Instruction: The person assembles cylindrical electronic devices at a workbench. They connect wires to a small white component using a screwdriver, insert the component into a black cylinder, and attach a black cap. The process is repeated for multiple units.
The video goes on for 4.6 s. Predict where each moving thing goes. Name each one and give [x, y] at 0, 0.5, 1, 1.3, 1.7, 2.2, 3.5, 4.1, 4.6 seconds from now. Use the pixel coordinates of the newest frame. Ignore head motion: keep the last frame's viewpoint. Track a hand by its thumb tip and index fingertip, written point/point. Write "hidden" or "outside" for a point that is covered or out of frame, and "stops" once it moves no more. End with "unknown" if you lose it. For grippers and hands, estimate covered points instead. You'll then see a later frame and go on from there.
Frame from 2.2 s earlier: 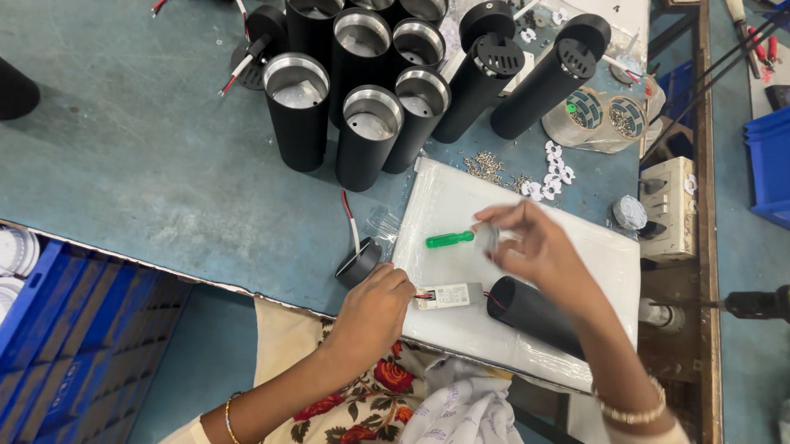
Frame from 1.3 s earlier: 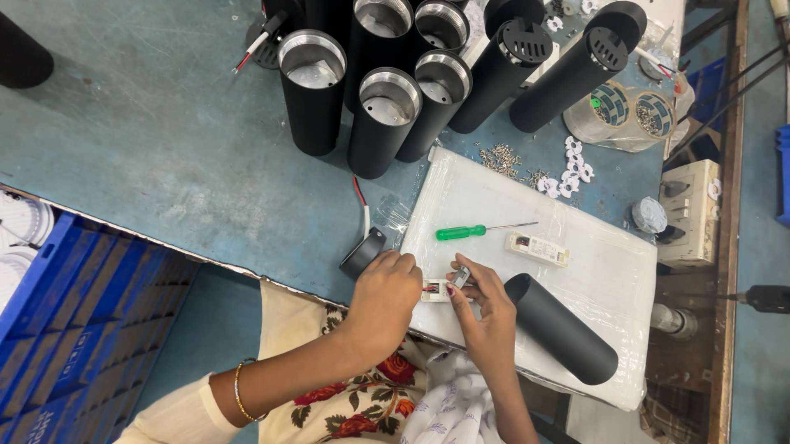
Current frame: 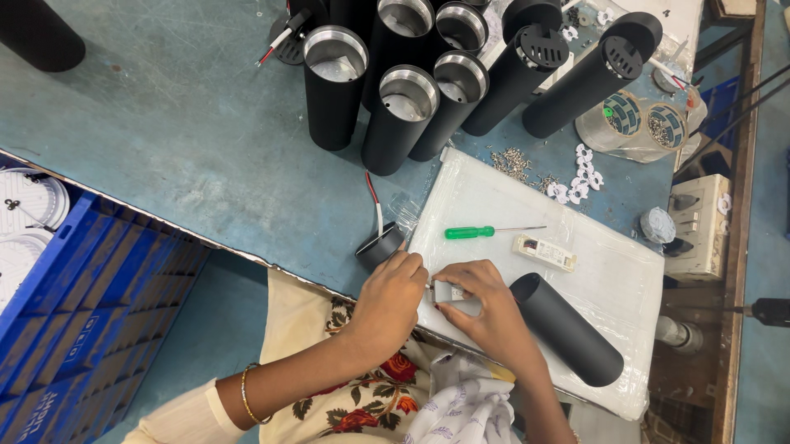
black cylinder housing: [568, 331] [568, 331] [568, 331] [568, 331] [568, 331] [568, 331] [521, 290] [529, 305] [541, 316]
black slotted cap with round mount and wire: [379, 248] [379, 248] [379, 248] [379, 248] [379, 248] [402, 270] outside [667, 237] [633, 258]
white LED driver: [454, 292] [450, 291] [440, 294] [446, 298] [451, 291] [462, 297] [632, 298] [586, 269] [569, 270]
left hand: [406, 299]/[422, 283] [408, 298]/[423, 282] [413, 304]/[427, 284] [432, 306]/[434, 285] [428, 298]/[433, 288] [425, 283]/[417, 247] [747, 269]/[735, 224] [657, 250]/[634, 207] [610, 270]/[621, 240]
right hand: [440, 309]/[438, 278] [442, 306]/[438, 278] [445, 305]/[439, 283] [434, 313]/[444, 288] [431, 308]/[447, 286] [480, 326]/[500, 295] [519, 314]/[586, 250] [561, 298]/[596, 256] [591, 288]/[636, 221]

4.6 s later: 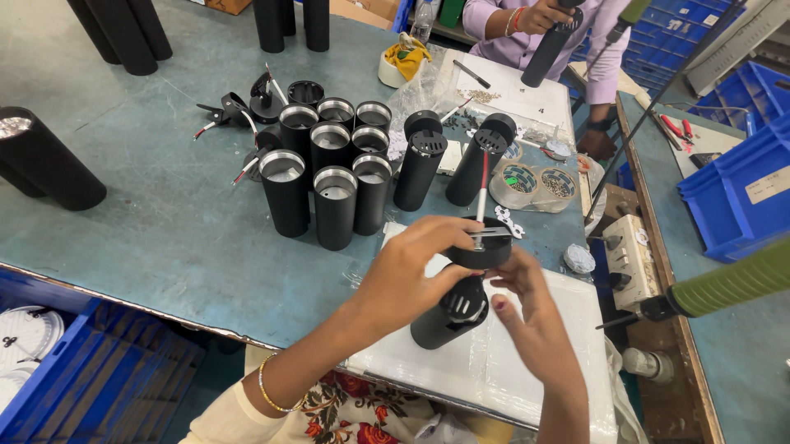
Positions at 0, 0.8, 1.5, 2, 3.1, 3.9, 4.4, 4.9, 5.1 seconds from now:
black cylinder housing: [442, 323] [446, 320] [460, 312] [465, 323] [459, 326] [448, 316] stops
black slotted cap with round mount and wire: [475, 259] [527, 269] [519, 330] [503, 328] [536, 326] [505, 318] [506, 307] [507, 317] [518, 314]
white LED driver: [483, 297] [463, 304] [455, 308] [464, 325] [465, 319] [454, 289] [458, 291] [462, 294] [463, 294]
left hand: [470, 273]/[467, 250] [445, 350]/[462, 262] [486, 343]/[462, 279] [484, 356]/[467, 288] [468, 335]/[478, 303] [466, 298]/[484, 270] [458, 300]/[482, 260] [462, 338]/[486, 265] [463, 337]/[476, 266]
right hand: [483, 298]/[502, 244] [533, 298]/[565, 256] [490, 347]/[538, 310] [475, 349]/[517, 310] [513, 361]/[545, 301] [487, 353]/[511, 296] [485, 337]/[505, 287] [493, 345]/[509, 291] [498, 339]/[512, 292]

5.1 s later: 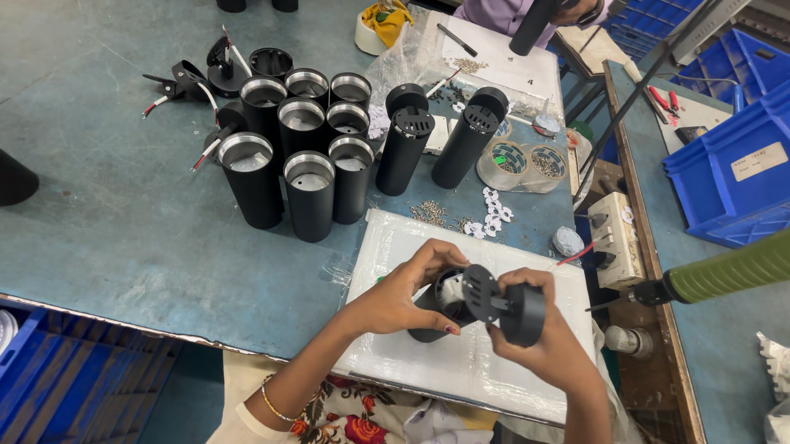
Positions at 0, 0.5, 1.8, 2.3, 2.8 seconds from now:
black slotted cap with round mount and wire: [509, 308] [518, 305] [509, 289] stops
left hand: [454, 339]/[466, 261] [450, 312]/[474, 290] [455, 307]/[460, 288] [453, 288]/[465, 286] [445, 348]/[458, 290]
right hand: [488, 335]/[503, 286] [494, 331]/[509, 278] [484, 316]/[498, 265] [489, 316]/[507, 266] [492, 321]/[505, 268]

